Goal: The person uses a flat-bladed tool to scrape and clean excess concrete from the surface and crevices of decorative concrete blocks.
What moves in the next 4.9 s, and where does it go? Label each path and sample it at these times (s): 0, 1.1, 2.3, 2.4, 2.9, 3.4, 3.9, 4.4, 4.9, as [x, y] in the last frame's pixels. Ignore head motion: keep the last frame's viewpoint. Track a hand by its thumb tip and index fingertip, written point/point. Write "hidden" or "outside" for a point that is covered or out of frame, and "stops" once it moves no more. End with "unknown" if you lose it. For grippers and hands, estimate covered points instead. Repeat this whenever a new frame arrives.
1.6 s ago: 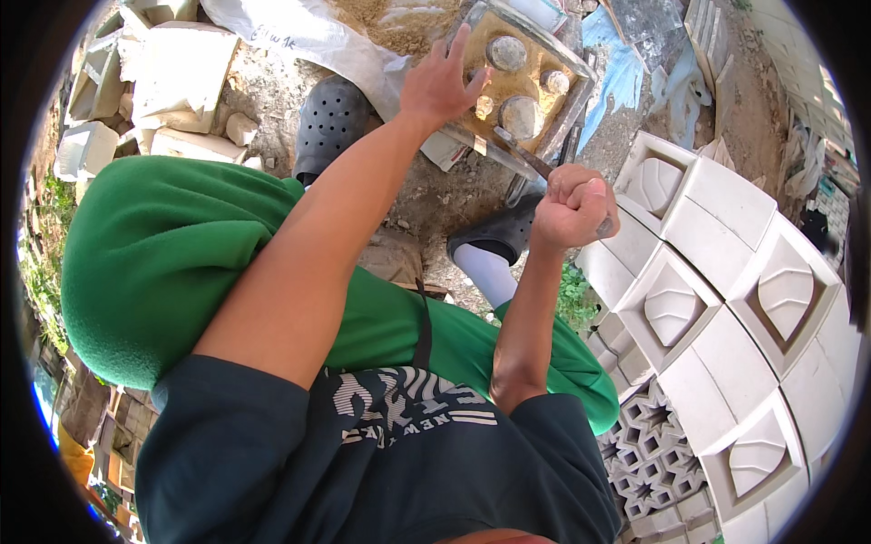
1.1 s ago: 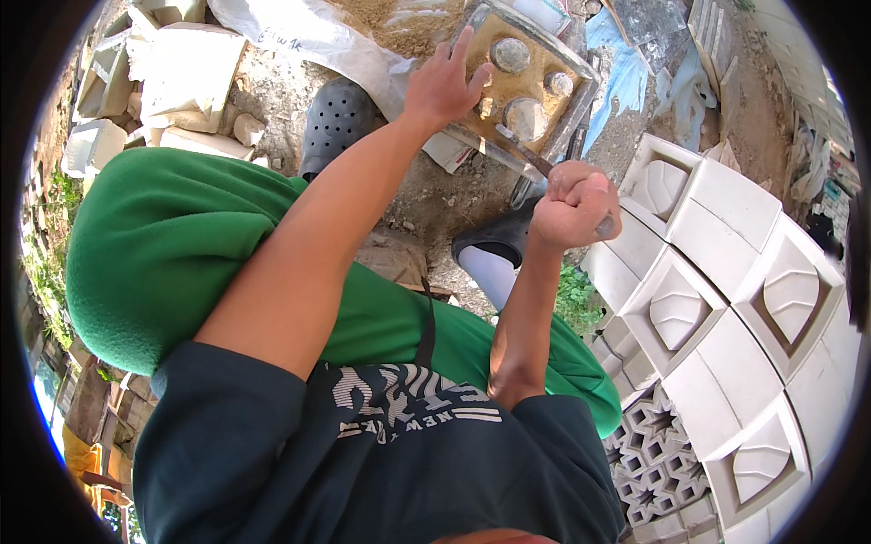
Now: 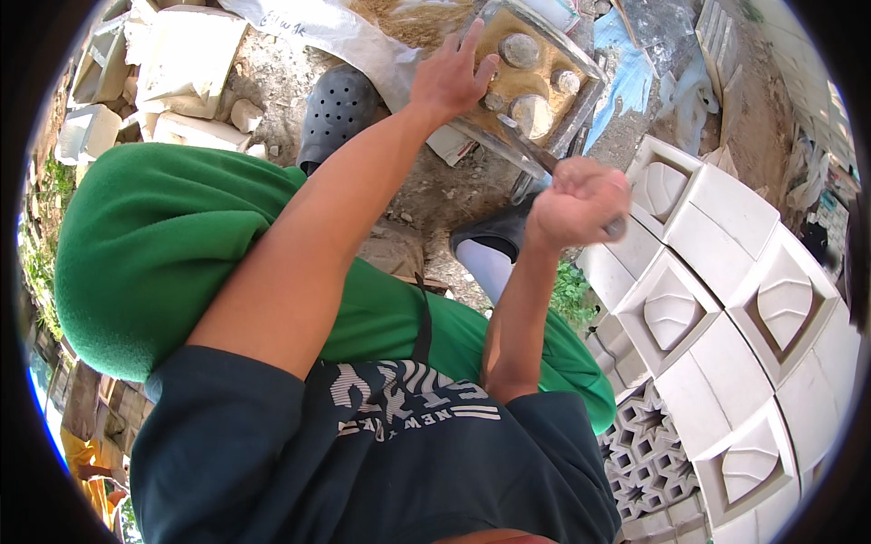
flat-bladed metal tamping tool: [554, 167] [544, 163] [548, 152] [570, 162] [527, 159] [520, 155] [528, 169] [580, 159] [583, 143]
right hand: [606, 165]/[574, 191] [574, 158]/[550, 179] [594, 139]/[566, 164] [624, 154]/[590, 179] [545, 160]/[539, 183] [516, 164]/[521, 184] [532, 188]/[535, 206] [657, 176]/[617, 195] [629, 126]/[602, 167]

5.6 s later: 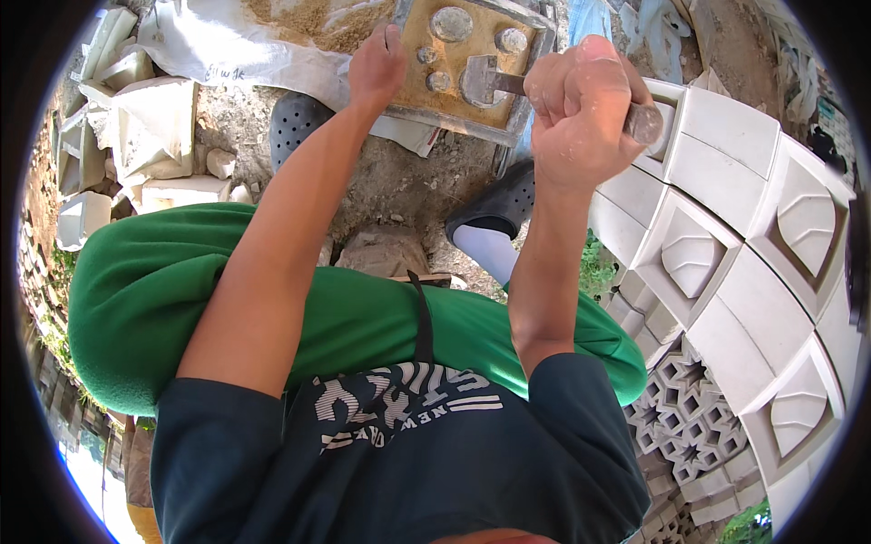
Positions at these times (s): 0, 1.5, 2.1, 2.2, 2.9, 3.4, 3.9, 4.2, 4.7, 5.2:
flat-bladed metal tamping tool: [536, 90] [507, 99] [499, 60] [491, 54] [510, 61] [455, 49] [454, 42] [443, 33] [438, 42] [481, 47]
right hand: [578, 46]/[556, 102] [537, 71]/[515, 109] [530, 24]/[536, 64] [530, 21]/[543, 63] [592, 24]/[582, 73] [491, 5]/[508, 49] outside/[501, 21] outside/[491, 18] outside/[464, 29] [513, 18]/[533, 50]

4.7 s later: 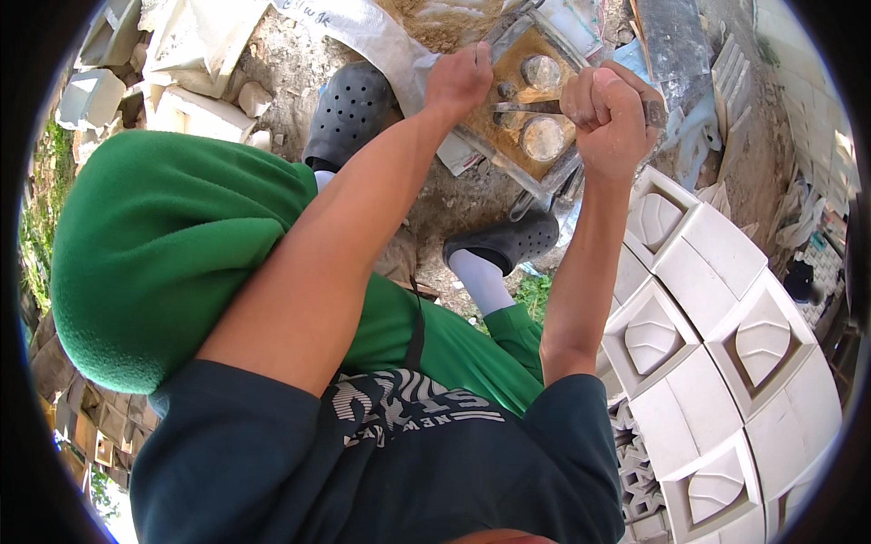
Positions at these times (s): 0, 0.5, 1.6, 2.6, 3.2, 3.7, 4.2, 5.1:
flat-bladed metal tamping tool: [562, 107] [584, 124] [616, 140] [612, 144] [565, 85] [562, 51] [579, 53] [568, 83]
right hand: [591, 72]/[588, 109] [623, 116]/[622, 148] [651, 132]/[640, 159] [650, 140]/[625, 171] [616, 65]/[578, 84] [635, 15]/[605, 38] [634, 13]/[610, 44] [597, 64]/[587, 102]

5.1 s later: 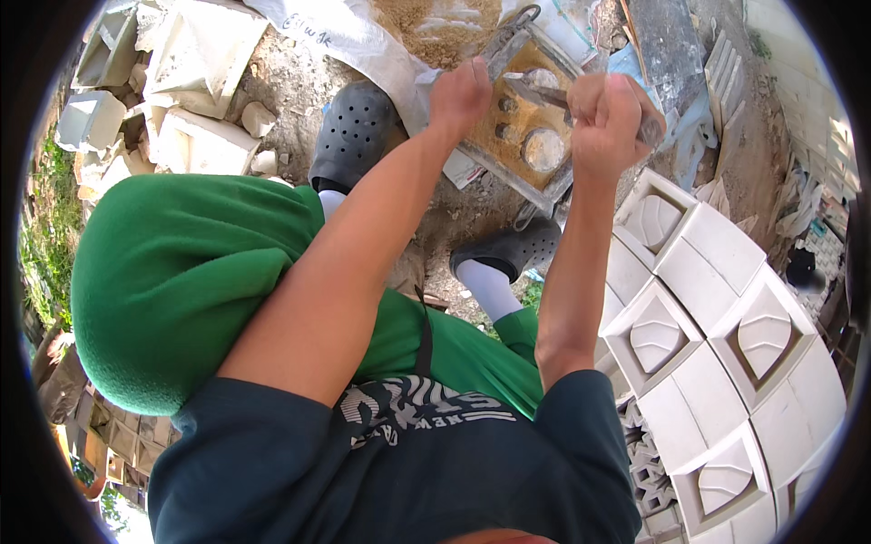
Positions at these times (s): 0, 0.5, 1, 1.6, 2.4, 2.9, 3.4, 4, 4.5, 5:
flat-bladed metal tamping tool: [569, 102] [565, 87] [598, 116] [582, 115] [599, 132] [588, 129] [579, 180] [563, 181] [560, 167] [551, 171]
left hand: [481, 64]/[479, 82] [481, 60]/[478, 78] [467, 75]/[464, 87] [464, 76]/[457, 87] [456, 74]/[447, 86] [454, 73]/[444, 85] [455, 72]/[444, 86] [456, 73]/[447, 86] [449, 73]/[447, 82] [448, 69]/[445, 81]
right hand: [596, 83]/[587, 120] [604, 44]/[594, 82] [667, 101]/[642, 141] [619, 90]/[615, 132] [645, 131]/[629, 156] [627, 127]/[613, 153] [599, 180]/[580, 194] [576, 189]/[562, 198] [593, 179]/[575, 200] [580, 184]/[563, 201]

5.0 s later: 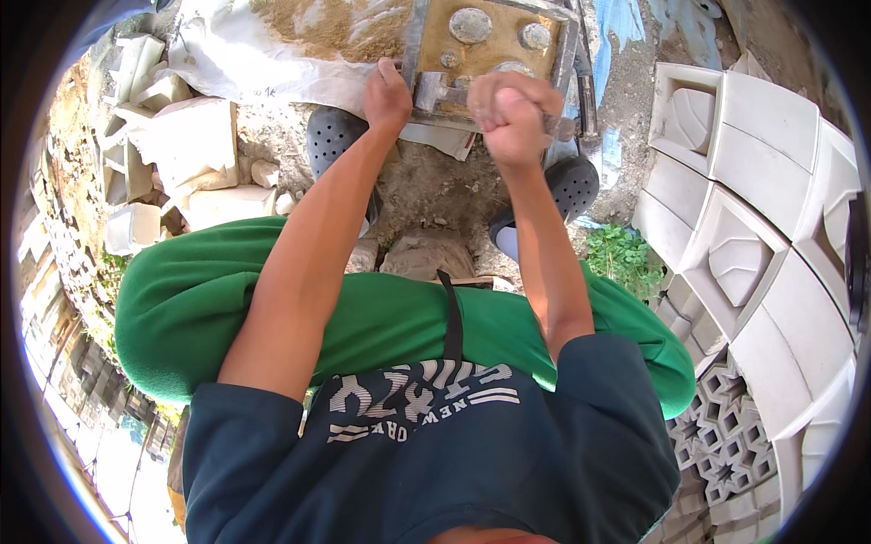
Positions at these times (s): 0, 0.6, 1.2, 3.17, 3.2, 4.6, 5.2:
flat-bladed metal tamping tool: [474, 99] [520, 74] [454, 95] [454, 89] [462, 88] [449, 104] [432, 98]
right hand: [510, 96]/[511, 124] [570, 56]/[558, 91] [477, 77]/[472, 106] [485, 25]/[472, 67] [501, 19]/[483, 62] [467, 45]/[466, 92] [459, 47]/[453, 82]

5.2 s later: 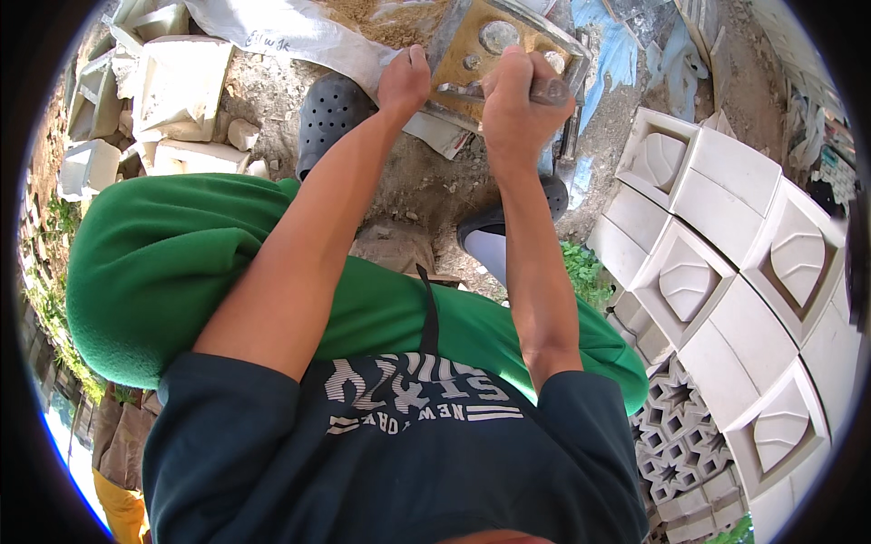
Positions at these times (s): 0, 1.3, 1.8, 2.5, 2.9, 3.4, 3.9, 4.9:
flat-bladed metal tamping tool: [486, 91] [533, 120] [526, 132] [534, 135] [539, 130] [536, 134] [534, 142] [507, 142]
right hand: [528, 55]/[509, 83] [558, 76]/[544, 114] [559, 117]/[538, 136] [566, 121]/[541, 139] [593, 129]/[574, 154] [584, 133]/[577, 167] [566, 164]/[564, 179] [502, 135]/[509, 158]

